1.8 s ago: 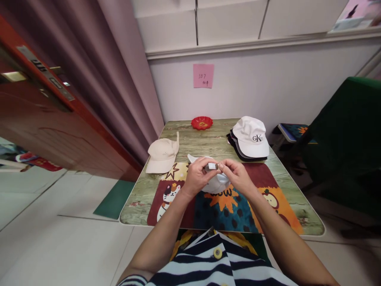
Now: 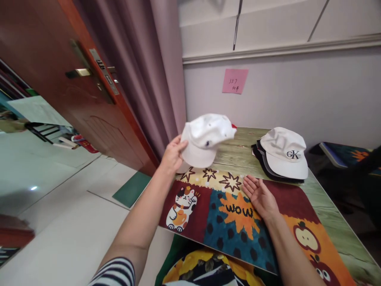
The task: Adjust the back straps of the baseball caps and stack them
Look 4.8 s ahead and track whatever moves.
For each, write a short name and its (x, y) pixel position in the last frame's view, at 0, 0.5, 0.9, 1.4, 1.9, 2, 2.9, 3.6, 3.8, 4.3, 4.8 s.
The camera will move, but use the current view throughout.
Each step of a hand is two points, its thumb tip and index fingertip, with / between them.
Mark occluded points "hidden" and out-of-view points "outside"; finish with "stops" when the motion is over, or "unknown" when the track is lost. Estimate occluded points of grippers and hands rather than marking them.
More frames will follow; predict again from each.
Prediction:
white cap with small dark logo: (205, 138) (182, 151) stops
white CK cap: (285, 152) (285, 152) (285, 152) (285, 152) (285, 152) (283, 148) (267, 151) (244, 182) (243, 185) (242, 191) (245, 187)
left hand: (189, 142)/(187, 135) (174, 152)/(170, 153) (179, 152)/(168, 146) (187, 159)/(172, 149) (217, 180)/(211, 167) (216, 180)/(210, 167) (222, 172)/(223, 173) (247, 179)/(242, 177) (247, 188)/(246, 182) (247, 189)/(241, 188) (233, 162)/(230, 165)
right hand: (259, 178)/(250, 177) (253, 180)/(248, 178) (252, 180)/(248, 179) (251, 181)/(248, 179) (286, 150)/(284, 154) (292, 145)/(292, 148) (288, 143)/(289, 147) (280, 182)/(281, 169) (256, 175)/(248, 174) (248, 183)/(242, 187) (260, 196)/(253, 178)

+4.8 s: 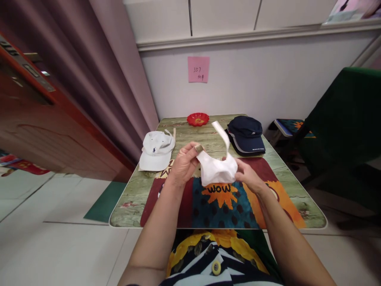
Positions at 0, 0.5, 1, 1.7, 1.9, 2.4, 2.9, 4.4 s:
white CK cap: (217, 168) (222, 178) (215, 166) (155, 146) (152, 148) (155, 147) stops
navy blue cap: (246, 133) (246, 133) (246, 133) (246, 133) (246, 133) (246, 133) (246, 133) (236, 134)
left hand: (201, 147)/(200, 151) (190, 169)/(201, 175) (187, 173)/(188, 166) (144, 158)/(142, 156) (140, 159)/(136, 159) (164, 159)/(145, 151) (199, 168)/(190, 157) (217, 126)/(218, 123)
right hand: (230, 173)/(225, 159) (252, 143)/(236, 141) (246, 155)/(237, 148) (227, 163)/(219, 161) (228, 163)/(220, 161) (229, 160)/(221, 161) (250, 127)/(251, 131) (239, 162)/(238, 155)

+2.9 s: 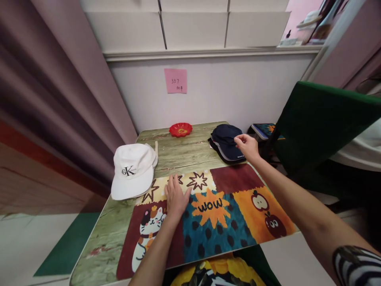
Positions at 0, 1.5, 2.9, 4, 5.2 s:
navy blue cap: (227, 141) (223, 150) (210, 203) (205, 202) (134, 169)
left hand: (188, 185)/(177, 174) (204, 146)/(203, 141) (210, 189)/(209, 189) (167, 172)/(179, 172) (117, 177)/(112, 177)
right hand: (234, 138)/(235, 140) (230, 178)/(228, 169) (213, 185)/(213, 189) (231, 161)/(219, 161) (219, 179)/(213, 179)

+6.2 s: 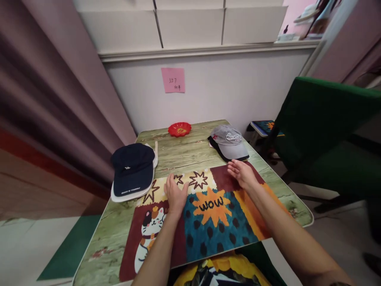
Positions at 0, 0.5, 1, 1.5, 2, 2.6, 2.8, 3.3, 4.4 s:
gray cap with Always lettering: (229, 141) (229, 141) (230, 140) (228, 139) (219, 143) (204, 148) (197, 167) (200, 181) (202, 180)
left hand: (185, 181)/(172, 172) (182, 182)/(175, 175) (182, 182)/(178, 177) (182, 182)/(179, 178) (182, 182)/(181, 180) (177, 174)/(188, 173) (167, 163)/(177, 159) (189, 174)/(187, 171) (202, 172)/(201, 170)
right hand: (233, 162)/(233, 162) (245, 156)/(245, 156) (240, 150)/(252, 146) (228, 154)/(245, 141) unknown

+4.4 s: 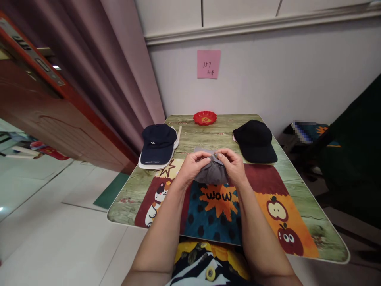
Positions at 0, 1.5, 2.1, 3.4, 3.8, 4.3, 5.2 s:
gray cap with Always lettering: (211, 168) (204, 179) (206, 179) (203, 180) (178, 131) (152, 141) (155, 134)
left hand: (214, 160)/(213, 158) (209, 170)/(208, 167) (207, 169)/(205, 163) (182, 179)/(192, 178) (166, 129)/(167, 124) (142, 149)/(140, 148) (168, 146)/(147, 134)
right hand: (218, 155)/(215, 156) (208, 165)/(208, 167) (219, 164)/(218, 167) (231, 151)/(227, 147) (233, 161)/(221, 160) (229, 161)/(220, 160) (224, 156)/(221, 157)

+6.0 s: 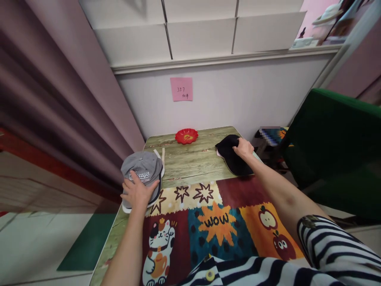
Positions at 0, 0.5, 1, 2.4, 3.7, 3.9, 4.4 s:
gray cap with Always lettering: (142, 171) (141, 179) stops
black cap: (234, 153) (225, 157) (208, 169) (203, 187) stops
left hand: (157, 178)/(131, 171) (178, 171)/(167, 163) (200, 165)/(199, 160) (199, 178)/(198, 179) (206, 184)/(200, 176) (204, 181)/(201, 176) (202, 182)/(198, 175)
right hand: (234, 147)/(238, 139) (232, 152)/(232, 145) (224, 180)/(224, 173) (203, 177)/(196, 173) (202, 176)/(200, 175) (203, 175)/(202, 176) (205, 174)/(201, 171)

